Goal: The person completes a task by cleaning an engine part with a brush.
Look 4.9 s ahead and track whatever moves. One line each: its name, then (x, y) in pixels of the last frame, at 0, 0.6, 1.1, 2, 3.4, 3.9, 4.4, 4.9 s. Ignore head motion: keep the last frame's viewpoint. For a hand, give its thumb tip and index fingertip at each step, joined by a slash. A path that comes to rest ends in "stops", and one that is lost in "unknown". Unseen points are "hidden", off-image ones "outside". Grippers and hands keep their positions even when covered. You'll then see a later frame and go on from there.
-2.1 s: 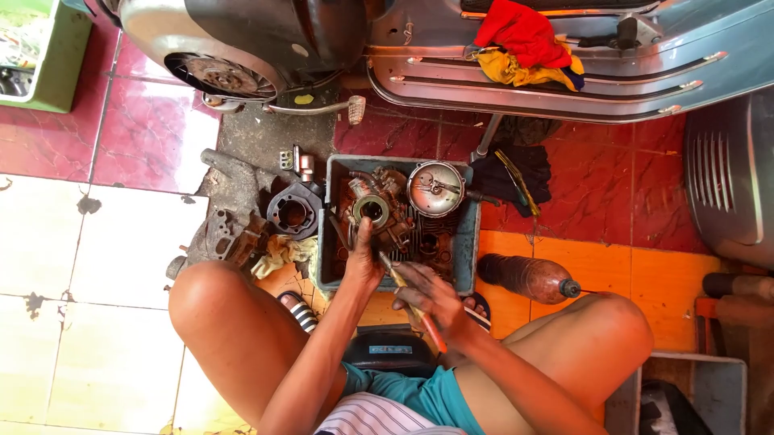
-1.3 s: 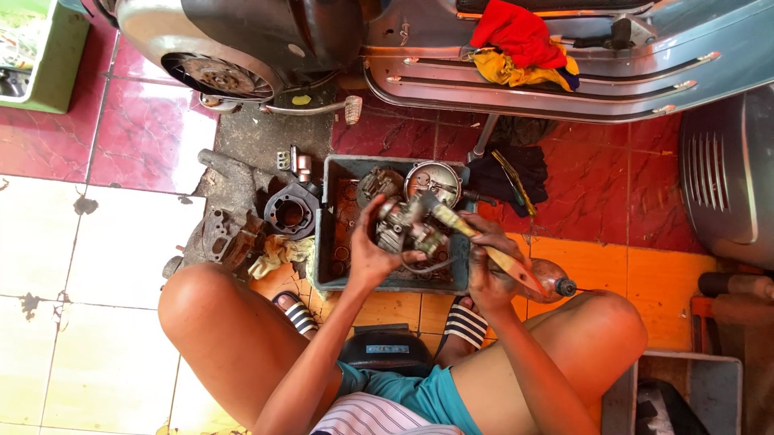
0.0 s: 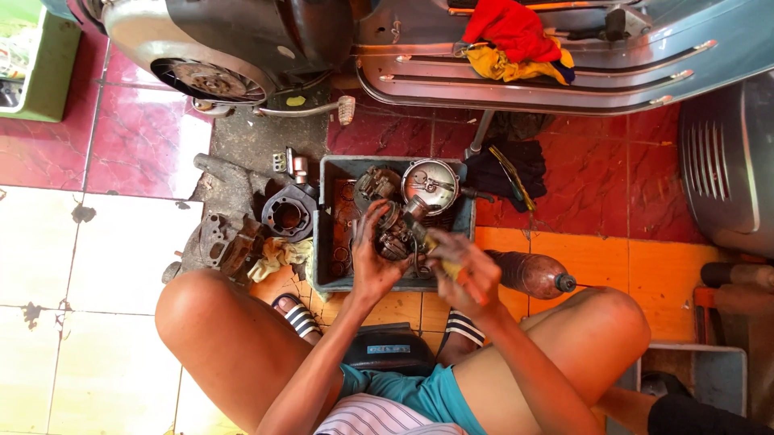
metal carburetor: (398, 231) (397, 229) (399, 227) (396, 232) (413, 240) (412, 246) (396, 245) (378, 226)
paintbrush with red-tipped wooden handle: (445, 260) (437, 259) (440, 261) (431, 268) hidden hidden (500, 211) (426, 269)
left hand: (421, 254)/(389, 205) (412, 248)/(384, 205) (414, 251)/(389, 206) (407, 247)/(382, 205) (427, 263)/(399, 229) (367, 227)/(396, 224) (371, 234)/(396, 228) (355, 219)/(374, 211)
right hand: (427, 257)/(429, 250) (419, 258)/(421, 255) (422, 252)/(421, 252) (411, 269)/(412, 269) (442, 215)/(439, 219) (445, 220)/(441, 220) (526, 249)/(492, 197) (417, 281)/(419, 280)

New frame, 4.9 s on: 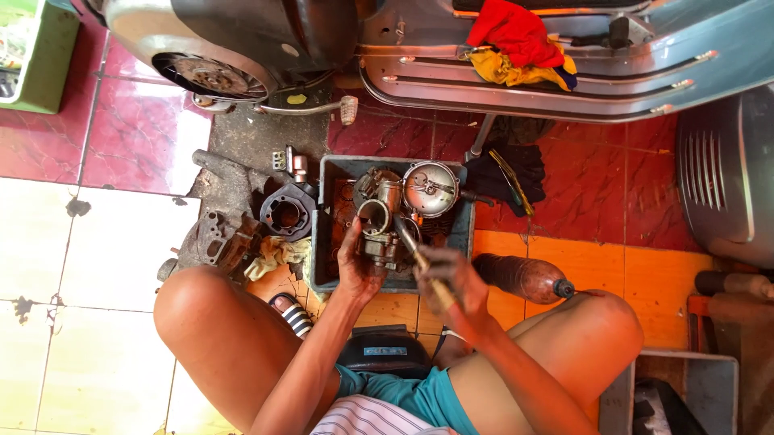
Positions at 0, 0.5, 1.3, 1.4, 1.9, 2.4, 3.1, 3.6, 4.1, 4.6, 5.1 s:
metal carburetor: (380, 225) (379, 220) (363, 216) (362, 216) (360, 223) (353, 221) stops
paintbrush with red-tipped wooden handle: (427, 269) (447, 275) (408, 291) (408, 289) (413, 288) (425, 271) (406, 289) (414, 279) (404, 292) (417, 276) (422, 289)
left hand: (357, 218)/(375, 210) (365, 220)/(374, 209) (360, 221)/(338, 201) (355, 226)/(337, 205) (340, 219)/(359, 201) (328, 220)/(345, 206) (339, 210)/(371, 198) (339, 212)/(370, 201) (336, 215)/(372, 198) (344, 215)/(372, 200) (325, 220)/(368, 203)
right hand: (417, 281)/(420, 280) (430, 271)/(447, 274) (409, 275)/(424, 270) (411, 274)/(425, 267) (396, 283)/(407, 274) (407, 267)/(418, 268) (394, 288)/(398, 288) (408, 280)/(409, 280) (398, 289)/(399, 293) (421, 284)/(414, 262) (410, 286)/(410, 272)

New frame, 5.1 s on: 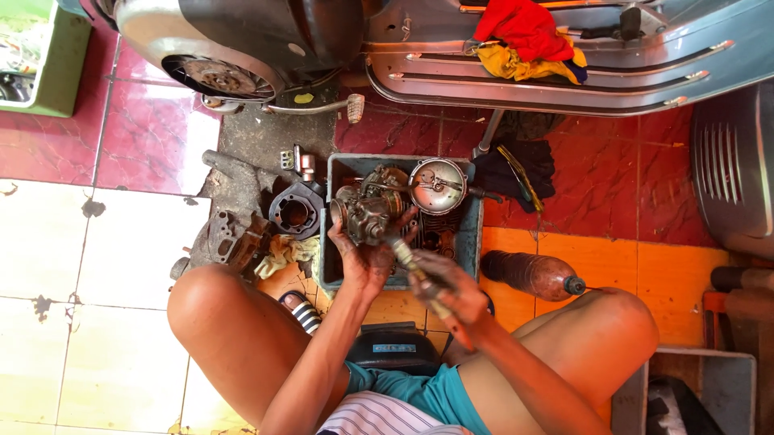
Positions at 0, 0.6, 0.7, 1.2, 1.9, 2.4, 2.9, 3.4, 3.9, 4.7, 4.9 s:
metal carburetor: (363, 215) (373, 223) (373, 224) (389, 237) (398, 232) stops
paintbrush with red-tipped wooden handle: (428, 288) (442, 274) (440, 270) (455, 270) (457, 269) (451, 272) (453, 266) (440, 269) (449, 270) (458, 261) (462, 260)
left hand: (332, 218)/(374, 201) (348, 222)/(379, 204) (355, 223)/(383, 205) (382, 247)/(387, 227) (420, 259)/(396, 214) (421, 257)/(394, 218) (413, 256)/(394, 222) (414, 256)/(395, 224) (412, 258)/(395, 225) (419, 266)/(384, 209) (413, 269)/(383, 208)
right hand: (416, 285)/(416, 270) (426, 265)/(440, 265) (425, 260)/(436, 268) (435, 265)/(446, 273) (436, 269)/(443, 270) (427, 269)/(437, 272) (435, 262)/(444, 267) (429, 272)/(430, 275) (435, 264)/(440, 268) (438, 256)/(447, 263) (446, 262)/(452, 260)

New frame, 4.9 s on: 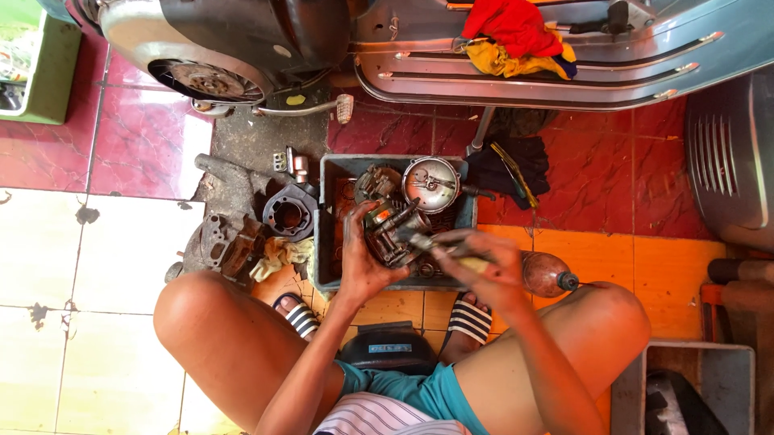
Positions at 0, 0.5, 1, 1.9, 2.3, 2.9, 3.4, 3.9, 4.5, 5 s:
paintbrush with red-tipped wooden handle: (453, 255) (455, 273) (452, 264) (437, 269) (435, 272) (441, 263) (436, 267) (467, 261) (479, 261) (469, 264)
left hand: (408, 267)/(375, 206) (404, 284)/(395, 212) (406, 283)/(395, 213) (401, 262)/(378, 210) (401, 261)/(384, 218) (401, 256)/(390, 217) (398, 257)/(365, 203) (398, 267)/(366, 196) (396, 263)/(377, 203) (387, 252)/(381, 211)
right hand: (438, 258)/(443, 256) (435, 276)/(438, 274) (442, 274)/(449, 276) (432, 277)/(429, 271) (418, 269)/(419, 268) (423, 258)/(430, 266) (419, 266)/(423, 269) (450, 264)/(456, 268) (456, 260)/(467, 264) (442, 257)/(453, 260)

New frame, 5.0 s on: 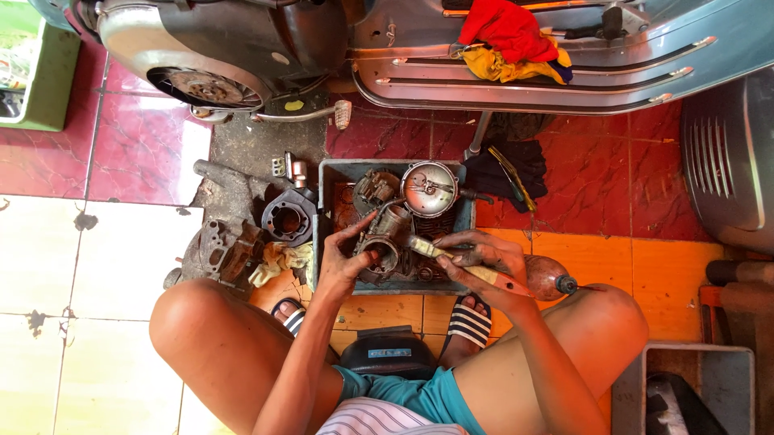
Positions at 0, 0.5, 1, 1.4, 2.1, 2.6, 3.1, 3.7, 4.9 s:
metal carburetor: (383, 244) (382, 250) (377, 244) (379, 243) (381, 244) (382, 244) (383, 241) (362, 223) (356, 221)
paintbrush with red-tipped wooden handle: (464, 265) (463, 260) (452, 276) (457, 270) (461, 272) (464, 266) (451, 273) (405, 298) (428, 260)
left hand: (383, 254)/(377, 213) (377, 252)/(380, 245) (366, 245)/(371, 243) (371, 246)/(370, 245) (380, 246)/(378, 238) (374, 250)/(370, 243) (377, 239)/(379, 236) (366, 225)/(361, 222) (368, 221)/(341, 214)
right hand: (438, 258)/(449, 262) (440, 245)/(449, 238) (436, 274)/(436, 266) (425, 275)/(436, 277) (431, 271)/(447, 276) (437, 266)/(452, 268) (425, 273)/(441, 275) (411, 324)/(391, 300) (414, 251)/(419, 254)

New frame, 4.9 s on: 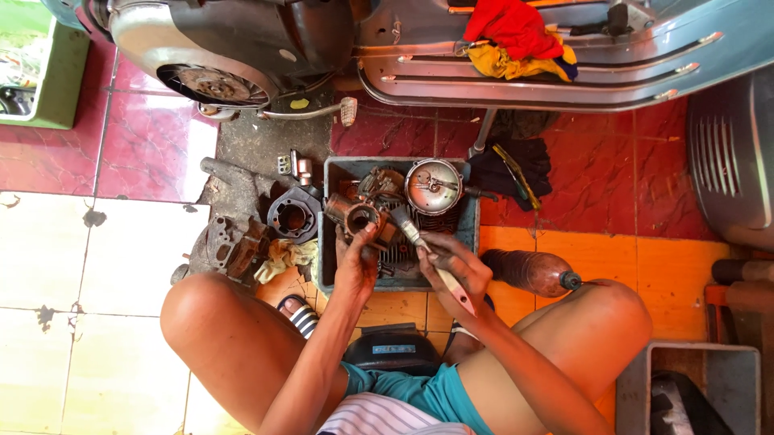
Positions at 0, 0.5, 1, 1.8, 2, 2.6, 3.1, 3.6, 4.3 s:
metal carburetor: (360, 221) (358, 223) (358, 225) (362, 235) (362, 236) (368, 237) (373, 241) (384, 244) (386, 242)
paintbrush with red-tipped wooden handle: (433, 260) (419, 281) (441, 258) (438, 270) (440, 271) (448, 276) (464, 281) (459, 286) (441, 284)
left hand: (373, 221)/(345, 214) (368, 225)/(358, 217) (357, 227)/(355, 215) (363, 235)/(363, 213) (365, 237)/(358, 218) (349, 223)/(375, 198) (351, 250)/(382, 212) (362, 246)/(375, 225) (363, 243)/(369, 218)
right hand: (419, 251)/(423, 254) (407, 282)/(407, 286) (420, 246)/(434, 261) (414, 264)/(432, 273) (413, 255)/(429, 265) (420, 278)/(432, 265) (441, 294)/(439, 284) (419, 293)/(426, 285) (422, 290)/(423, 285)

